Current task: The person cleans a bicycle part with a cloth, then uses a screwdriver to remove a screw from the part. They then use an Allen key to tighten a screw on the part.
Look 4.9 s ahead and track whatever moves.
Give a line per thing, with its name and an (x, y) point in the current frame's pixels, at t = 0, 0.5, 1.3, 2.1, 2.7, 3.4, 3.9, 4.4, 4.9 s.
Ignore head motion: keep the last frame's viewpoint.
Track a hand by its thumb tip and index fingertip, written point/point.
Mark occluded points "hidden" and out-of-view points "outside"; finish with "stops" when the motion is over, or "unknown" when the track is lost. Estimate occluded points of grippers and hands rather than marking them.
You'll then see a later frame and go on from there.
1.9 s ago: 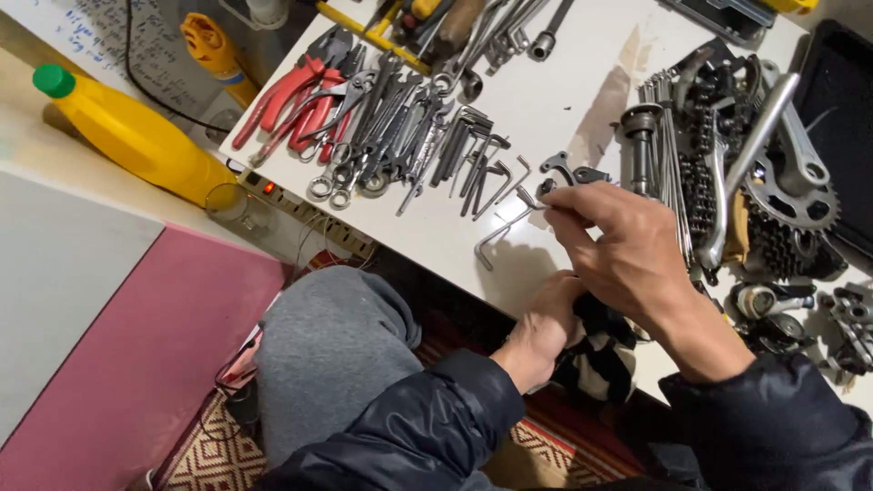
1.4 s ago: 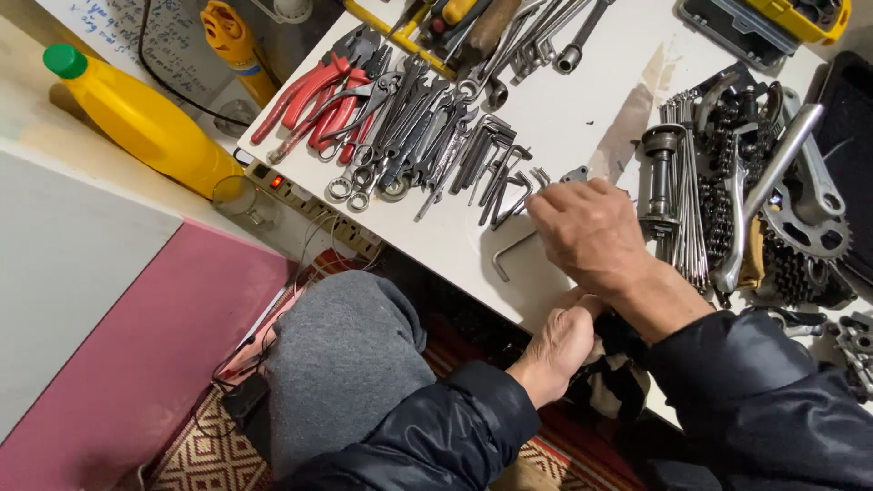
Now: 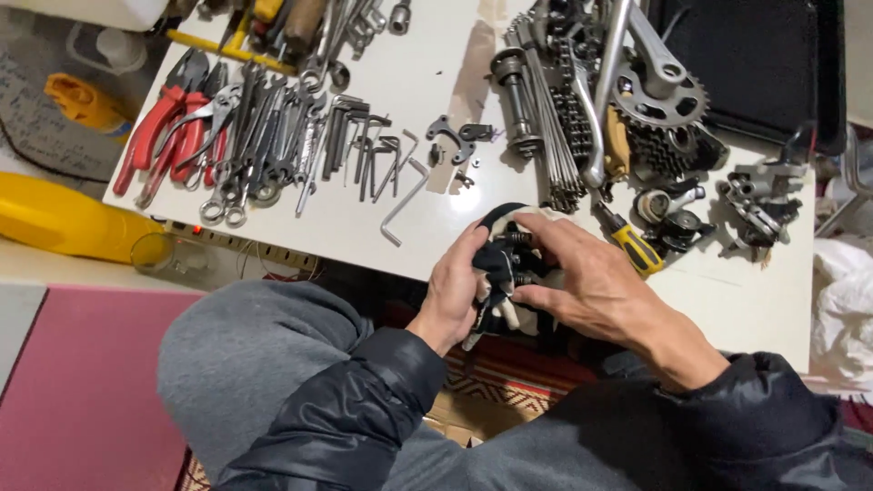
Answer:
black and cream striped cloth: (502, 280) (508, 275) (572, 262) (580, 240) stops
round black bicycle part: (518, 259) (535, 254) (655, 191) (705, 189) (605, 231) (575, 214) (495, 165) (355, 76) (338, 78)
left hand: (484, 228)/(503, 212) (492, 221)/(512, 202) (577, 247)/(586, 228) (582, 183)/(587, 181) (613, 174)/(623, 236) (560, 187)/(573, 195) (478, 136)/(491, 144) (332, 35)/(370, 54) (309, 22)/(359, 54)
right hand: (514, 294)/(514, 214) (538, 286)/(538, 211) (669, 239)/(654, 173) (729, 240)/(681, 175) (654, 266)/(588, 195) (622, 188)/(608, 170) (666, 192)/(668, 190) (501, 252)/(509, 239) (404, 210)/(417, 195)

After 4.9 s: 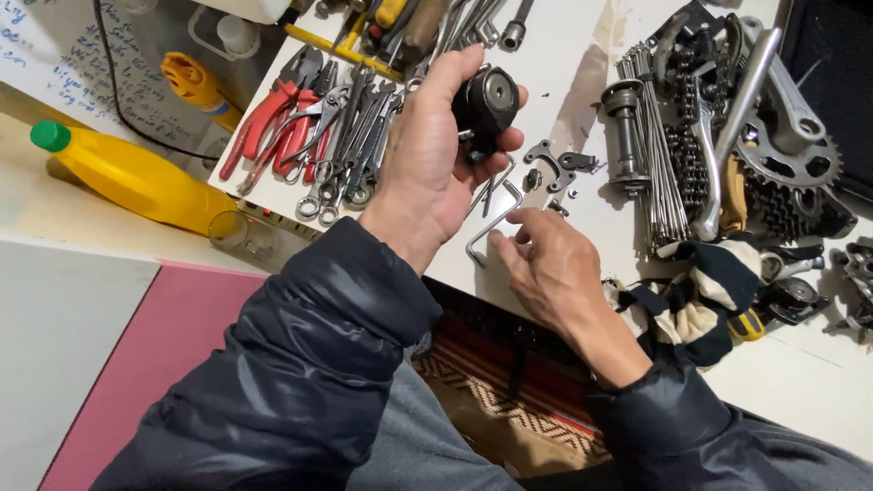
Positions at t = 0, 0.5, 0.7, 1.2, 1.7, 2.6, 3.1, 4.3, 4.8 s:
black and cream striped cloth: (689, 297) (689, 297) (689, 297) (689, 297) (689, 297) (689, 297) (689, 297) (725, 279) (719, 274)
round black bicycle part: (487, 106) (488, 102) (488, 102) (480, 92) (460, 85) (448, 83) (451, 82) (494, 91) (489, 90)
Z-shaped silver hex wrench: (494, 222) (492, 225) (488, 228) (492, 223) (497, 218) (496, 190) (492, 183) (473, 201) (473, 201)
left hand: (478, 51)/(510, 84) (481, 48)/(511, 78) (482, 47)/(508, 77) (471, 39)/(500, 66) (446, 30)/(479, 57) (431, 27)/(473, 58) (434, 28)/(473, 58) (492, 37)/(512, 67) (486, 36)/(511, 66)
right hand: (496, 235)/(508, 219) (489, 224)/(501, 218) (495, 207)/(519, 200) (467, 204)/(479, 219) (469, 227)/(496, 239) (472, 235)/(478, 232) (467, 223)/(472, 226) (595, 260)/(608, 249) (564, 206)/(562, 208)

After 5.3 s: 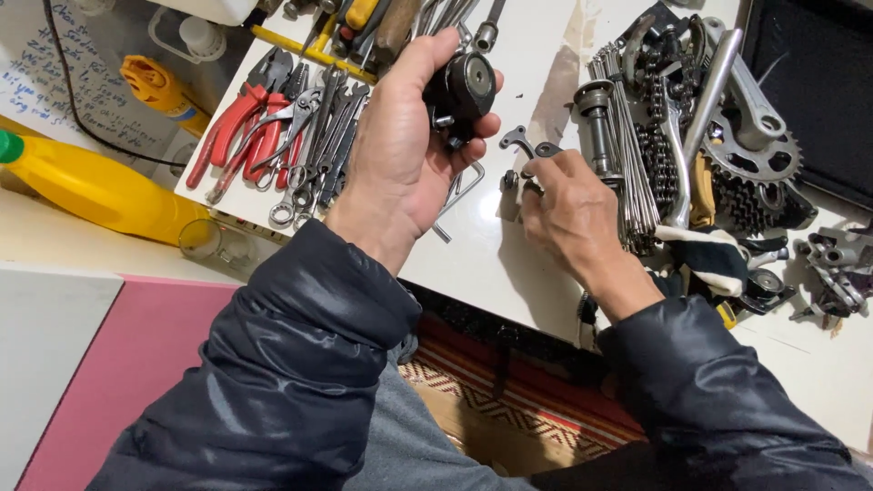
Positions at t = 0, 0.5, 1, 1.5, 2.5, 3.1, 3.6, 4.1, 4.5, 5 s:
round black bicycle part: (461, 93) (411, 74) (405, 73) (407, 78) (533, 121) (672, 168) (672, 169) (660, 191) (658, 195) (640, 256)
L-shaped Allen key: (456, 174) (456, 174) (456, 174) (425, 173) (660, 206) outside outside outside outside outside
left hand: (451, 35)/(484, 65) (391, 19)/(437, 48) (381, 20)/(429, 47) (381, 24)/(430, 50) (533, 64)/(563, 110) (709, 126)/(670, 122) (712, 123)/(674, 122) (679, 119)/(653, 156) (687, 134)/(645, 158) (683, 215)/(665, 242)
right hand: (529, 189)/(530, 165) (523, 173)/(515, 170) (465, 170)/(466, 170) (457, 164)/(462, 164) (659, 172)/(653, 148) (730, 176)/(735, 165) (728, 183)/(720, 187) (713, 182)/(689, 226) (703, 195)/(696, 247) (671, 258)/(685, 282)

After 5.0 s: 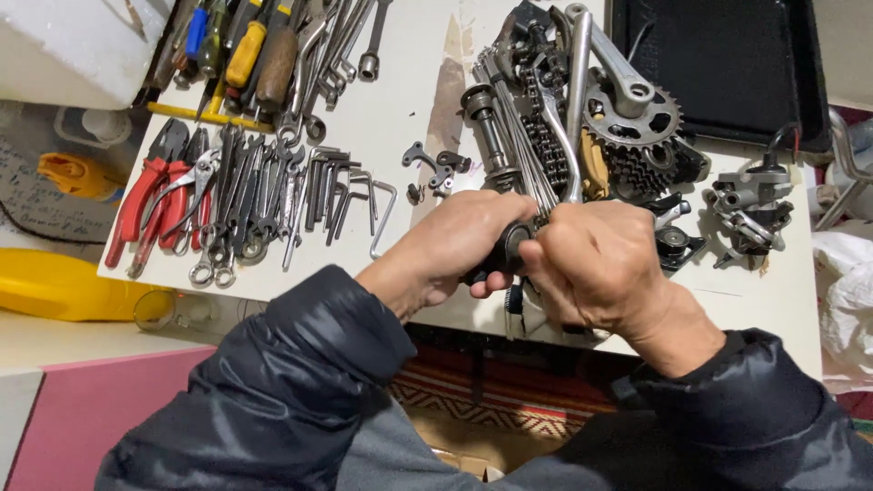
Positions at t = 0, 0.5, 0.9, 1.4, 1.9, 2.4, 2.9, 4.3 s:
round black bicycle part: (507, 248) (510, 218) (513, 195) (520, 192) (528, 198) (507, 250) (511, 212) (508, 243)
L-shaped Allen key: (535, 245) (555, 210) (542, 208) (563, 238) (549, 246) (537, 254) (540, 212) (537, 246)
left hand: (530, 203)/(531, 230) (524, 151)/(519, 192) (528, 142)/(507, 162) (566, 199)/(524, 164) (543, 164)/(517, 176) (539, 202)/(534, 228) (522, 140)/(515, 176) (542, 194)/(532, 221)
right hand: (521, 247)/(552, 265) (582, 197)/(550, 229) (565, 190)/(538, 229) (565, 198)/(552, 240) (566, 202)/(565, 254) (541, 257)/(544, 258) (568, 207)/(537, 229) (544, 247)/(539, 250)

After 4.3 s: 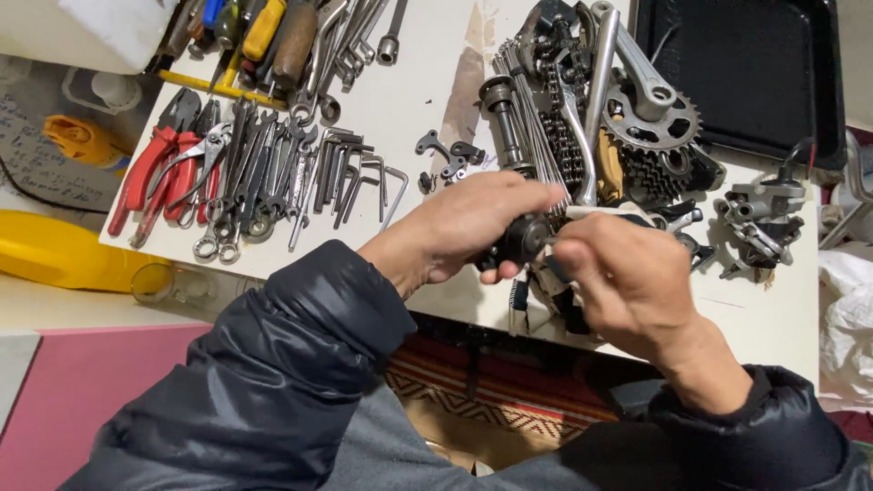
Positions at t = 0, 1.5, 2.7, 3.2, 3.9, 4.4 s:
round black bicycle part: (522, 240) (518, 250) (563, 196) (532, 204) (514, 250) (523, 204)
L-shaped Allen key: (551, 245) (545, 253) (606, 214) (577, 224) (547, 258) (570, 216)
left hand: (562, 192)/(547, 219) (559, 200)/(545, 234) (548, 126)/(579, 158) (540, 147)/(544, 170) (545, 211)/(540, 232) (536, 143)/(543, 174)
right hand: (559, 246)/(553, 249) (541, 260)/(553, 280) (613, 185)/(591, 224) (587, 192)/(557, 238) (537, 273)/(560, 286) (594, 221)/(564, 249)

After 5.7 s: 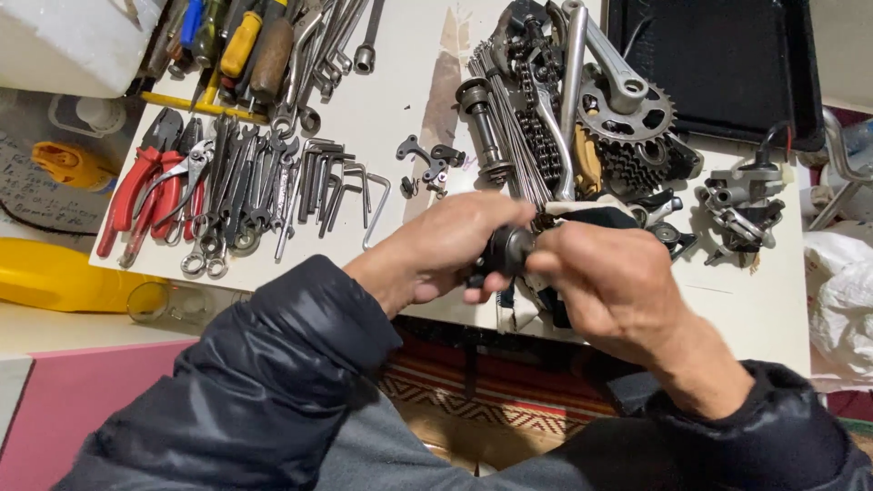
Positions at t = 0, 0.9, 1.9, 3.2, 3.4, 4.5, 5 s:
round black bicycle part: (506, 251) (517, 208) (504, 214) (497, 227) (496, 217) (499, 230) (506, 214)
L-shaped Allen key: hidden (550, 208) (549, 213) (537, 229) (537, 222) (552, 217) (538, 220)
left hand: (529, 208)/(530, 230) (532, 158)/(520, 175) (525, 156)/(508, 182) (520, 183)/(513, 200) (520, 168)/(507, 189) (528, 184)/(516, 207) (535, 179)/(521, 189)
right hand: (538, 254)/(543, 266) (563, 210)/(535, 239) (557, 226)/(543, 206) (543, 239)/(544, 214) (545, 230)/(528, 228) (543, 238)/(535, 217) (543, 228)/(536, 256)

